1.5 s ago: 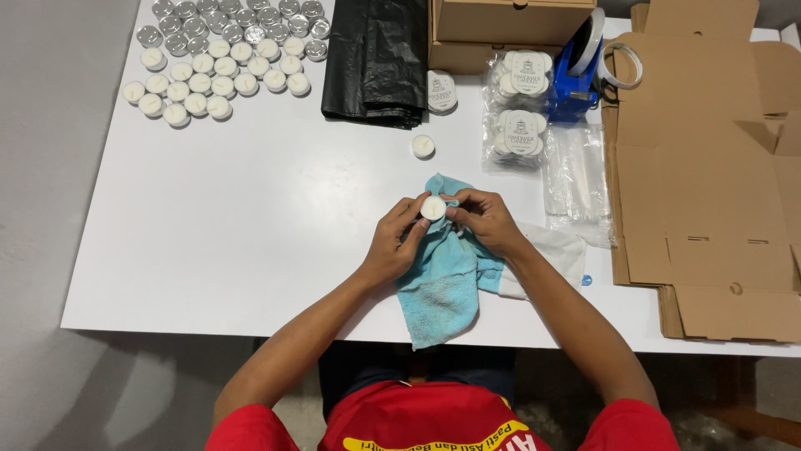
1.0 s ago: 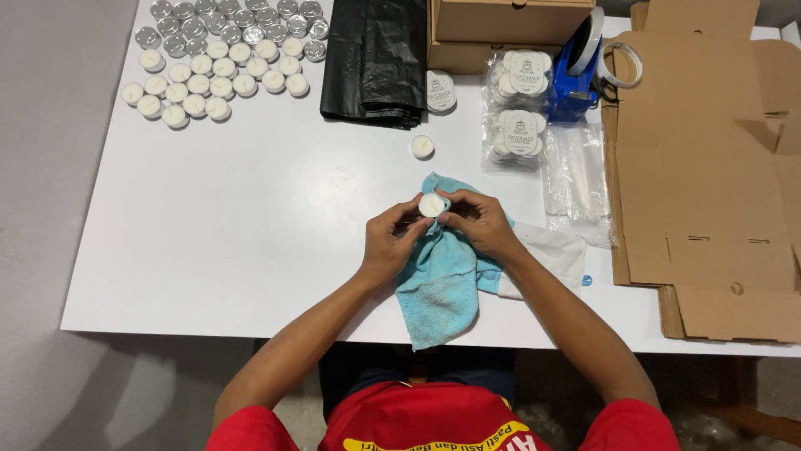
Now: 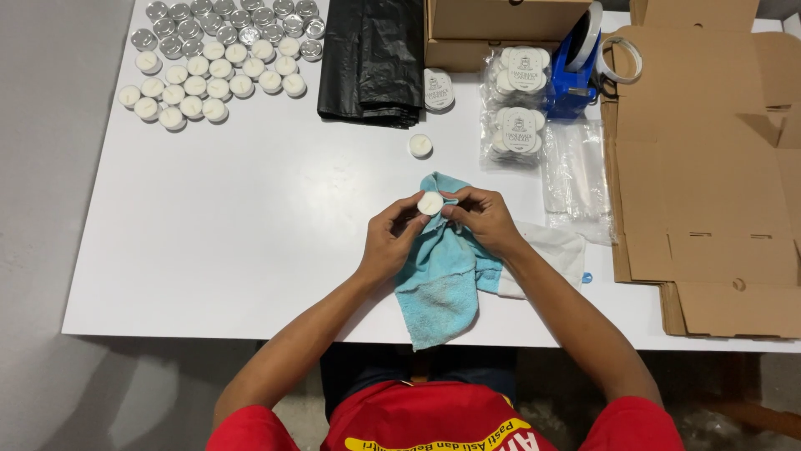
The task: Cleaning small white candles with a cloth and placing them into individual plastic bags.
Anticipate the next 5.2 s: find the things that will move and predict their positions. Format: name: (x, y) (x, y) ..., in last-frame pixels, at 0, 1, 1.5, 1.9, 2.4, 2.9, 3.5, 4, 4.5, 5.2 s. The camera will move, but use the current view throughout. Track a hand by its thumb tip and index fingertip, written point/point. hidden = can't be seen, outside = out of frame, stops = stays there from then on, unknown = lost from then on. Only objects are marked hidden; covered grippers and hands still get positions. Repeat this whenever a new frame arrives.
white tealight candle: (429, 203) (437, 203) (435, 206) (435, 209) (434, 206) (428, 198) (401, 160) (400, 151) stops
left hand: (427, 217)/(425, 192) (426, 215)/(426, 193) (428, 219)/(431, 195) (428, 218)/(434, 195) (427, 219)/(427, 196) (426, 212)/(420, 189) (399, 170)/(388, 158) (390, 169)/(376, 151) (228, 142)/(215, 137) (221, 120)/(203, 119)
right hand: (443, 209)/(442, 200) (439, 217)/(439, 194) (443, 216)/(443, 200) (442, 216)/(440, 205) (441, 216)/(442, 200) (443, 204)/(443, 196) (454, 206)/(456, 208) (464, 214)/(447, 204) (478, 220)/(470, 193) (483, 215)/(483, 224)

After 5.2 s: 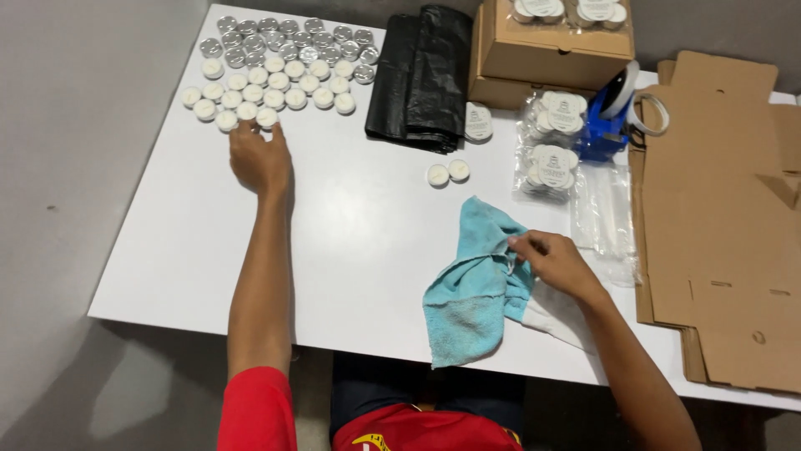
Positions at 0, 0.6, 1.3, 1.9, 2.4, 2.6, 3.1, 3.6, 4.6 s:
white tealight candle: (267, 118) (431, 194) (477, 236) (478, 237) (469, 232) (470, 233) (476, 234) (469, 232) (475, 240)
left hand: (274, 129)/(257, 127) (438, 216)/(423, 192) (481, 253)/(463, 235) (483, 256)/(476, 226) (476, 250)/(469, 220) (476, 250)/(469, 221) (479, 253)/(471, 223) (478, 249)/(469, 221) (473, 251)/(476, 223)
right hand: (514, 244)/(512, 253) (507, 246)/(518, 252) (500, 242)/(489, 225) (496, 242)/(490, 238) (479, 243)/(476, 220) (477, 251)/(477, 220) (500, 228)/(482, 223) (484, 242)/(478, 227) (478, 251)/(478, 227)

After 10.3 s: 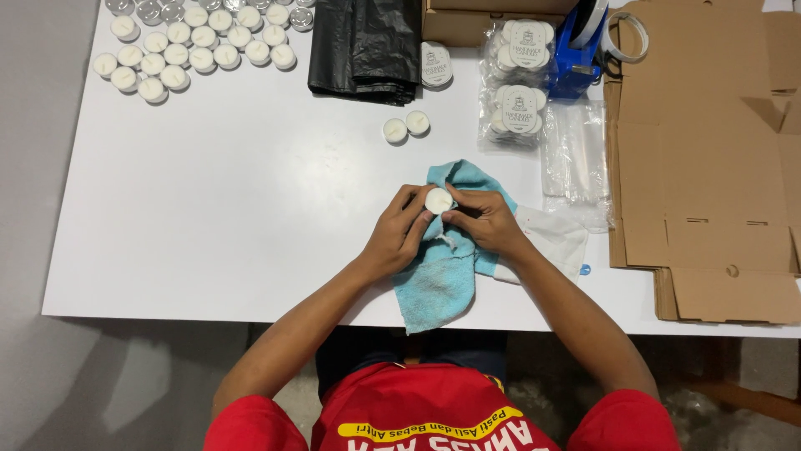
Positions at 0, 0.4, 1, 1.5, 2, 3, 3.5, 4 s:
left hand: (427, 210)/(437, 179) (424, 203)/(427, 177) (431, 212)/(435, 183) (427, 210)/(431, 178) (429, 208)/(436, 183) (427, 212)/(432, 180) (437, 213)/(428, 171) (443, 215)/(430, 178)
right hand: (442, 213)/(439, 183) (451, 203)/(450, 178) (443, 216)/(443, 186) (442, 211)/(439, 187) (440, 219)/(445, 181) (444, 212)/(445, 185) (449, 206)/(446, 180) (451, 196)/(442, 185)

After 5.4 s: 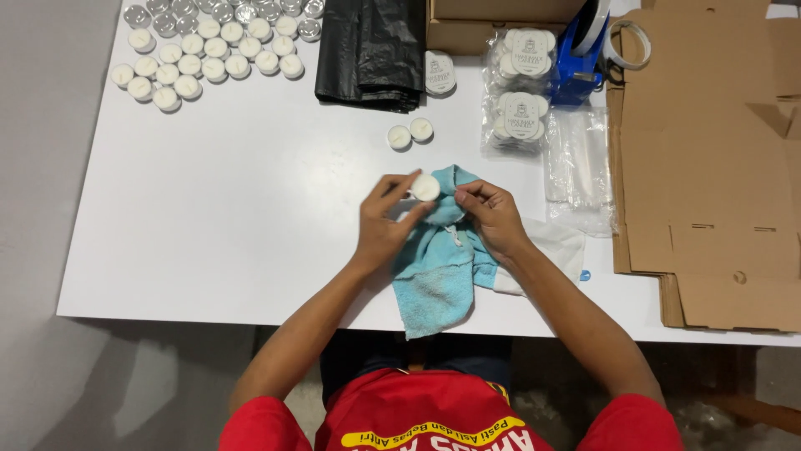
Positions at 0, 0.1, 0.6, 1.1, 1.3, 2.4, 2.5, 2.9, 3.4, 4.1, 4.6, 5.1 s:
white tealight candle: (425, 188) (391, 165) (372, 135) stops
white tealight candle: (166, 99) (166, 99) (166, 99) (166, 99) (166, 99) (429, 185) (439, 191) (439, 196) (438, 202) (440, 206) stops
left hand: (434, 203)/(420, 169) (400, 179)/(381, 147) (379, 148)/(361, 126) (361, 143)/(335, 122) (256, 123)/(234, 115) (430, 205)/(420, 166) (443, 210)/(436, 176) (442, 214)/(432, 184) (438, 217)/(431, 186) (437, 222)/(435, 190) (439, 226)/(440, 193) (439, 226)/(440, 195)
right hand: (453, 194)/(450, 190) (449, 196)/(448, 193) (448, 197)/(445, 196) (456, 196)/(459, 184) (461, 193)/(470, 187) (474, 187)/(466, 183) (472, 188)/(464, 186) (446, 213)/(447, 186) (454, 215)/(453, 198) (455, 216)/(450, 197) (450, 225)/(446, 193) (452, 218)/(444, 195)

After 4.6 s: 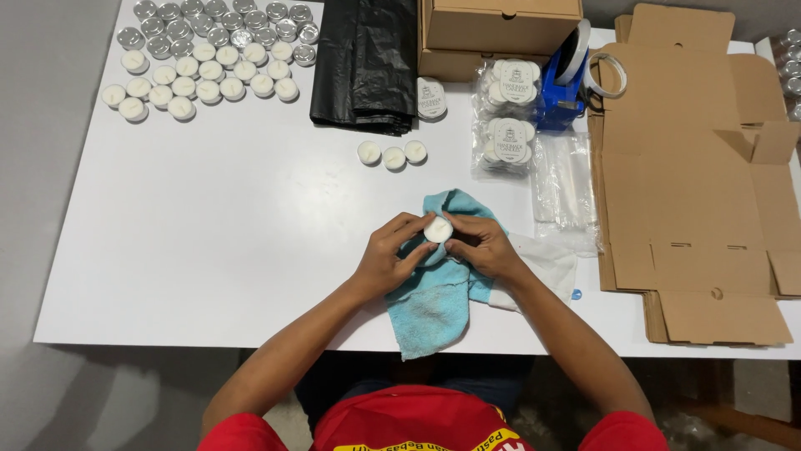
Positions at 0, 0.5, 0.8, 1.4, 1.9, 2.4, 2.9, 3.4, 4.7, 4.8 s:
right hand: (443, 243)/(439, 212) (445, 236)/(438, 214) (449, 238)/(441, 213) (448, 234)/(446, 205) (447, 242)/(443, 219) (444, 250)/(444, 216) (443, 246)/(442, 211) (441, 248)/(439, 216) (451, 236)/(451, 223) (450, 236)/(450, 222)

